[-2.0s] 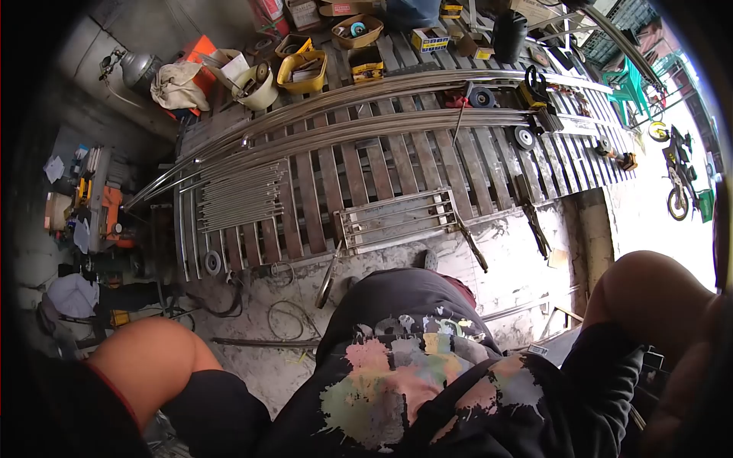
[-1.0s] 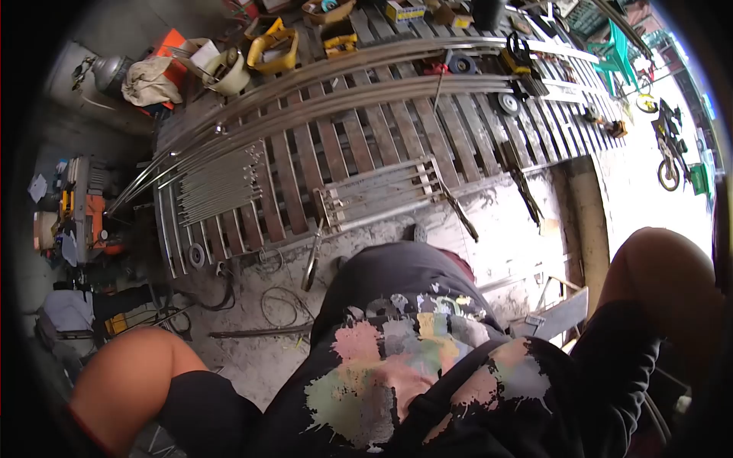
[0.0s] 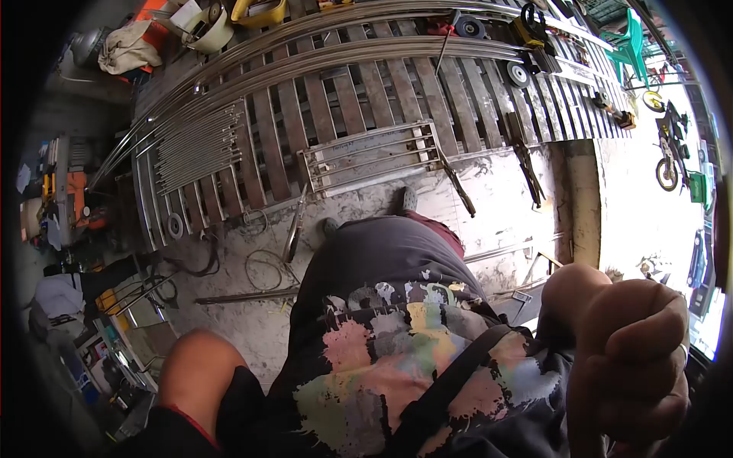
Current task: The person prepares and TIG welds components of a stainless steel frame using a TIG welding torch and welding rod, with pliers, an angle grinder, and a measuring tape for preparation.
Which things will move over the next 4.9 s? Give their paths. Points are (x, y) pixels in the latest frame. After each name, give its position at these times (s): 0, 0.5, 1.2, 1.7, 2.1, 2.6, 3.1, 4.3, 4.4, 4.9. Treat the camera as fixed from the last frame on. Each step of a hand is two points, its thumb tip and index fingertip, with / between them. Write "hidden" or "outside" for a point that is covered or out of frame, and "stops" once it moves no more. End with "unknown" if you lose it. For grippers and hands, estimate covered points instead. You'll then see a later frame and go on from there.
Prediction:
right hand: outside/(576, 455) (553, 454)/(584, 375) (429, 321)/(440, 279) (453, 379)/(455, 328) (452, 394)/(430, 344) (455, 426)/(436, 436) (417, 393)/(398, 347) (455, 309)/(457, 304) (460, 305)/(462, 301) (508, 292)/(509, 295)

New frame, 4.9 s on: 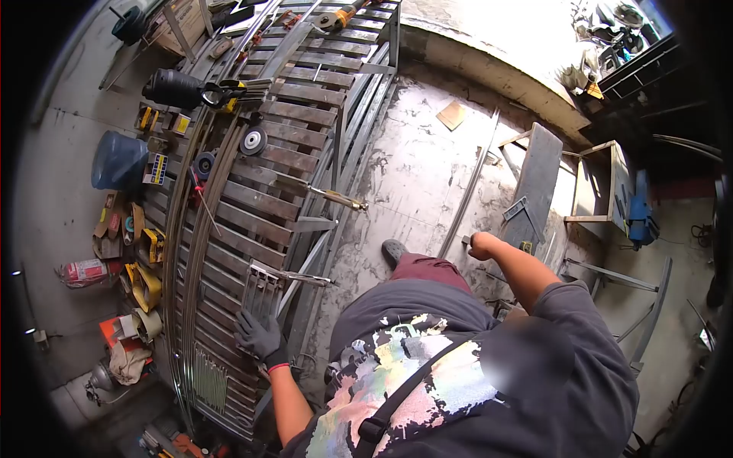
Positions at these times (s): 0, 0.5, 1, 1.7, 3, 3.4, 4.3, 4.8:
dark wooden plank bench: (534, 189) (534, 189) (534, 189) (534, 189) (534, 189) (513, 223) (495, 245) (444, 274)
left hand: (270, 317)/(243, 309) (341, 287)/(351, 268) (431, 232)/(429, 221) (477, 157)/(473, 152) (555, 208)/(564, 205) (552, 190)/(549, 188) (548, 229)/(548, 232) (507, 287)/(509, 290)
right hand: (468, 253)/(475, 251) (460, 297)/(461, 293) (476, 346)/(474, 350) (467, 323)/(467, 328) (494, 256)/(488, 252) (502, 271)/(481, 274) (450, 277)/(441, 273) (371, 268)/(365, 259)

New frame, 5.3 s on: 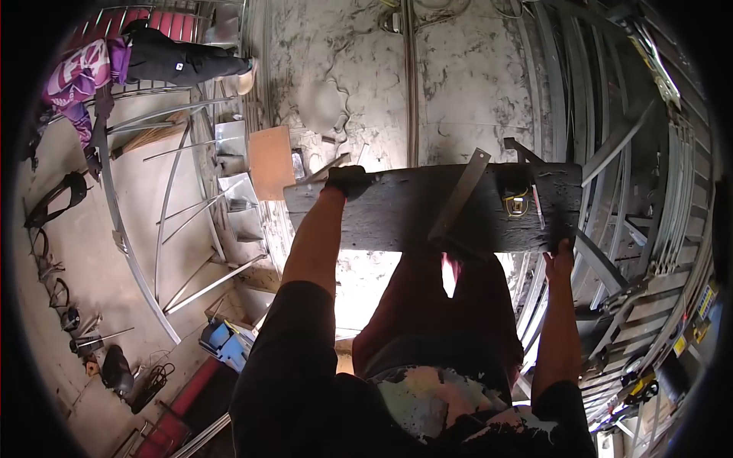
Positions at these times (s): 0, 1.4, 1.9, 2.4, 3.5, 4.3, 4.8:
dark wooden plank bench: (433, 207) (429, 177) stops
steel try square: (456, 204) (434, 169) (416, 173) (396, 232) (589, 389) stops
yellow and black tape measure: (517, 203) (517, 203) (487, 173) hidden (557, 413) stops
white marker pen: (537, 205) (537, 205) (476, 162) (468, 266) (566, 413) hidden hidden
left hand: (376, 179)/(360, 181) (440, 186)/(421, 188) (425, 210)/(422, 204) (392, 223)/(400, 221) (589, 395)/(613, 383) (394, 365)/(397, 348) (378, 365)/(371, 356)
right hand: (567, 239)/(562, 238) (496, 191)/(505, 177) (470, 177)/(496, 169) (467, 295)/(476, 290) (550, 428)/(561, 426) (560, 420)/(566, 416) (575, 423)/(582, 420)

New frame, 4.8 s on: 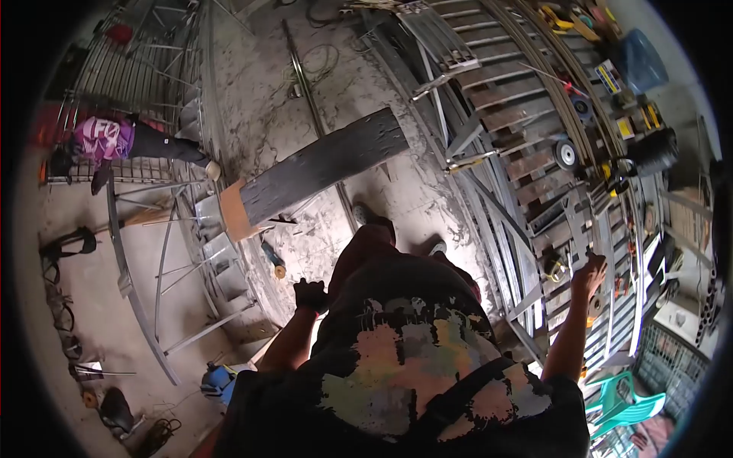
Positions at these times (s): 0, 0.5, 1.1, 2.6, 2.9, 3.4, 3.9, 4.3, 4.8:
left hand: (327, 292)/(320, 289) (279, 230)/(271, 229) (279, 223)/(284, 225) outside outside outside outside outside outside
right hand: (586, 262)/(589, 252) (424, 97)/(404, 76) (304, 56)/(294, 49) outside outside outside outside outside outside

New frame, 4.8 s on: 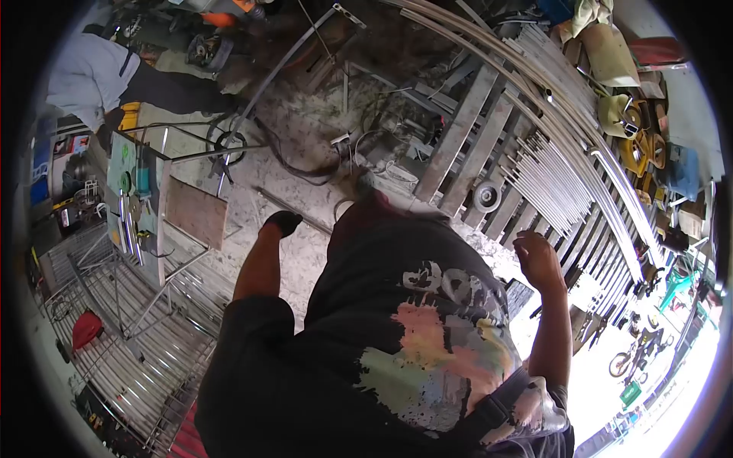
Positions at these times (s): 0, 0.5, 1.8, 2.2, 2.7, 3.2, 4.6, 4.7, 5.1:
black TIG welding torch with hose: (228, 149) (228, 149) (228, 149) (228, 149) (228, 149) (214, 151) (263, 99) (267, 99) (274, 113)
left hand: (301, 218)/(295, 219) (318, 216)/(323, 211) (278, 219)/(280, 225) (244, 183)/(244, 190) (223, 132)/(225, 129) (229, 135)/(234, 134) (245, 88)/(244, 86) (248, 86)/(248, 86) (262, 101)/(266, 103)
right hand: (518, 253)/(518, 238) (534, 227)/(533, 217) (415, 213)/(406, 202) (350, 222)/(353, 208) (352, 246)/(358, 242) (352, 264)/(357, 262) (348, 211)/(352, 204) (340, 190)/(345, 184) (290, 120)/(296, 106)

